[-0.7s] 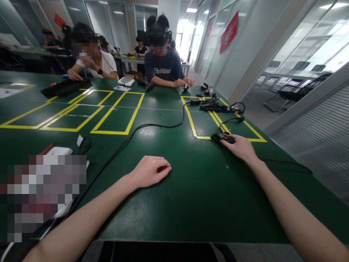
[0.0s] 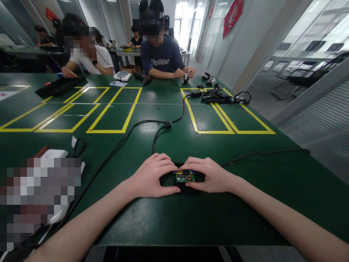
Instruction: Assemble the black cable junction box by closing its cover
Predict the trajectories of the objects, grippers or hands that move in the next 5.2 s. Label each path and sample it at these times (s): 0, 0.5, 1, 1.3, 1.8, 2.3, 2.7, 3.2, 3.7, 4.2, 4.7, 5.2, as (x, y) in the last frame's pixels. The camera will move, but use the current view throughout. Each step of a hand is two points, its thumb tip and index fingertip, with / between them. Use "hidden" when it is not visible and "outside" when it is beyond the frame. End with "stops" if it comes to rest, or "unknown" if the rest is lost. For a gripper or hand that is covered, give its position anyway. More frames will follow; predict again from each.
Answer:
black power cable with inline circuit board: (184, 176) (183, 167) (180, 172) (179, 171) (177, 167) (177, 163) (177, 164) (177, 160) (180, 170) (177, 168) (177, 169) (176, 165)
black junction box base: (187, 188) (186, 191) (180, 176) (180, 176) (180, 176) (180, 176) (180, 176) (180, 176) (180, 176) (178, 172) (177, 173) (176, 168)
black junction box cover: (182, 167) (179, 156) (175, 151) stops
left hand: (180, 191)/(179, 173) (176, 191)/(179, 158) (169, 172)/(171, 166) (168, 174)/(170, 167) (168, 173)/(170, 163) (171, 176)/(170, 156) (169, 171)/(169, 159) (165, 163)/(166, 158) (164, 169)/(165, 169) (163, 169)/(163, 169) (162, 168)/(163, 168) (162, 166)/(162, 167)
right hand: (186, 183)/(179, 173) (184, 174)/(181, 162) (183, 182)/(178, 167) (185, 180)/(177, 164) (184, 173)/(176, 162) (181, 168)/(174, 158) (187, 162)/(184, 162) (191, 161)/(194, 162) (192, 160)/(204, 169) (189, 160)/(196, 169) (187, 177)/(183, 167) (188, 169)/(188, 162)

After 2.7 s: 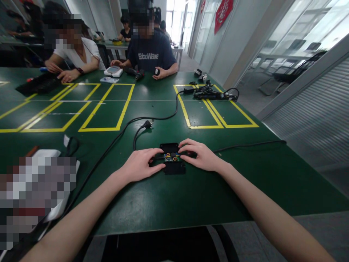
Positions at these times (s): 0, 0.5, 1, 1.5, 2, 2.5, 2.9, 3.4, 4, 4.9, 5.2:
black junction box base: (174, 169) (174, 169) (174, 169) (172, 166) (171, 166) (171, 162) stops
left hand: (164, 165)/(163, 154) (159, 158)/(160, 153) (159, 163)/(160, 164) (158, 163)/(159, 164) (158, 163)/(158, 163) (157, 161)/(157, 162) (158, 160)/(159, 160) (157, 160)/(157, 164) (160, 152)/(162, 151) (159, 153)/(158, 153) (159, 153)/(158, 150)
right hand: (181, 156)/(178, 156) (184, 155)/(187, 156) (185, 153)/(196, 161) (182, 154)/(189, 162) (181, 170)/(177, 160) (182, 162)/(181, 156) (180, 163)/(182, 161) (181, 157)/(180, 159) (179, 151)/(176, 151) (180, 154)/(173, 144) (179, 154)/(172, 145)

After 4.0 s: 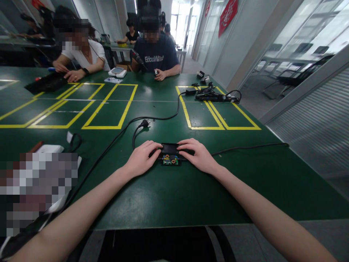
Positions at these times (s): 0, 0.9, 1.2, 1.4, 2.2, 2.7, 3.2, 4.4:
black junction box cover: (170, 148) (170, 149) (170, 149) (170, 150) (171, 159) stops
left hand: (160, 151)/(162, 151) (159, 153)/(158, 153) (159, 153)/(158, 149) (159, 153)/(161, 144) (164, 168)/(166, 157) (164, 165)/(164, 157) (167, 166)/(169, 159) (171, 167)/(172, 157)
right hand: (179, 152)/(176, 152) (179, 154)/(173, 144) (179, 154)/(172, 145) (179, 154)/(173, 146) (180, 166)/(177, 160) (180, 168)/(175, 157) (175, 167)/(170, 159) (172, 168)/(173, 161)

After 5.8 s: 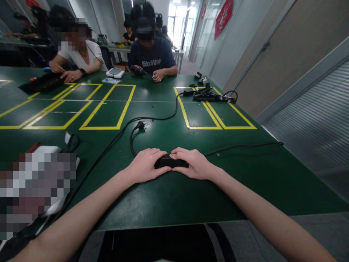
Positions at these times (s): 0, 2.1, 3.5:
black power cable with inline circuit board: (171, 163) (242, 129) (243, 129)
black junction box base: (171, 166) (240, 131) (241, 131)
black junction box cover: (171, 161) (240, 127) (241, 127)
right hand: (172, 170)/(170, 161) (239, 126)/(245, 124) (237, 126)/(252, 122)

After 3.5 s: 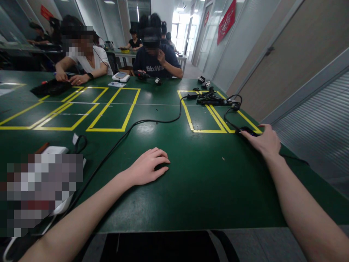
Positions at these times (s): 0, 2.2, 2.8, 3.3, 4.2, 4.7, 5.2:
black power cable with inline circuit board: (248, 133) (241, 133) (188, 154) (172, 172) (174, 161) (176, 158) (175, 156)
black junction box base: (246, 135) (233, 134) (182, 160) (164, 189) (169, 177) (172, 172) (174, 171)
black junction box cover: (246, 131) hidden (184, 148) (179, 148) (170, 150) (170, 148) (171, 146)
left hand: (167, 169)/(170, 166) (167, 169)/(170, 166) (170, 169)/(174, 160) (173, 192)/(173, 166) (165, 179)/(171, 155) (166, 166)/(169, 152) (168, 166)/(171, 149)
right hand: (242, 130)/(258, 127) (233, 134)/(238, 134) (185, 160)/(184, 155) (171, 179)/(166, 168) (176, 163)/(174, 155) (185, 157)/(178, 154) (182, 155)/(177, 155)

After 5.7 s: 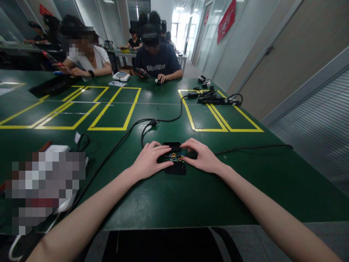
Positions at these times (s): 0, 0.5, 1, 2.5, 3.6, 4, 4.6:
black junction box base: (175, 169) (175, 169) (175, 169) (174, 166) (174, 161) stops
left hand: (173, 164)/(172, 149) (171, 160)/(173, 150) (171, 159)/(172, 147) (158, 164)/(160, 163) (160, 160)/(159, 162) (161, 158)/(161, 161) (163, 149)/(165, 144)
right hand: (183, 157)/(180, 151) (187, 156)/(189, 158) (185, 153)/(186, 154) (186, 162)/(187, 164) (185, 158)/(185, 162) (186, 158)/(187, 162) (182, 148)/(181, 148)

